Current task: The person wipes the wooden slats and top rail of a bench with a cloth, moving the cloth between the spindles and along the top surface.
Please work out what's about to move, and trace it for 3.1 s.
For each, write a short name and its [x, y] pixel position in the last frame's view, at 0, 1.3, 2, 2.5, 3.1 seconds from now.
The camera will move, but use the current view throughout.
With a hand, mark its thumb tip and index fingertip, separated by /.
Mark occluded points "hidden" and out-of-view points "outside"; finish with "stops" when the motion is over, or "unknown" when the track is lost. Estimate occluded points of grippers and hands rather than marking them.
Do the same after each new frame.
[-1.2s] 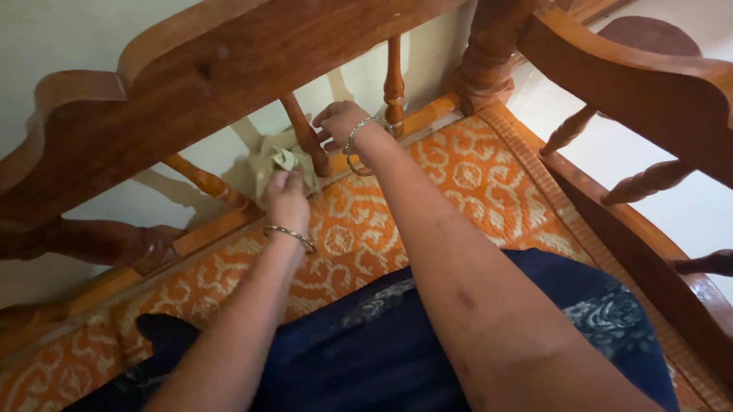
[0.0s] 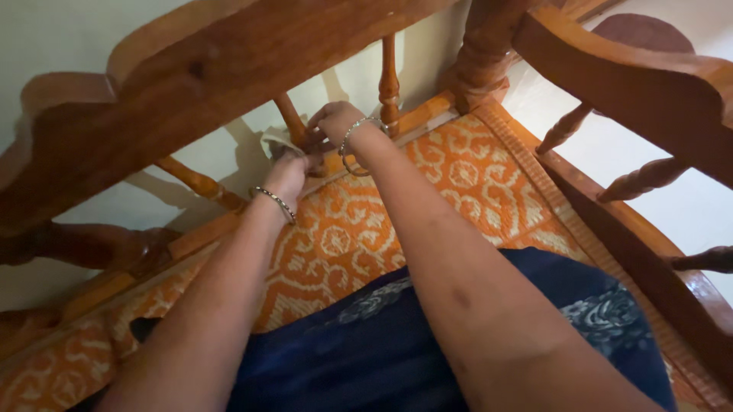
pale green cloth: [281, 145] [289, 157] [293, 155] [294, 172] [316, 122]
left hand: [317, 157]/[316, 154] [331, 178]/[321, 159] [323, 167]/[326, 160] [316, 176]/[310, 188] [263, 232]/[266, 209]
right hand: [322, 123]/[310, 125] [327, 123]/[314, 125] [324, 123]/[313, 127] [314, 147]/[325, 152] [312, 97]/[312, 88]

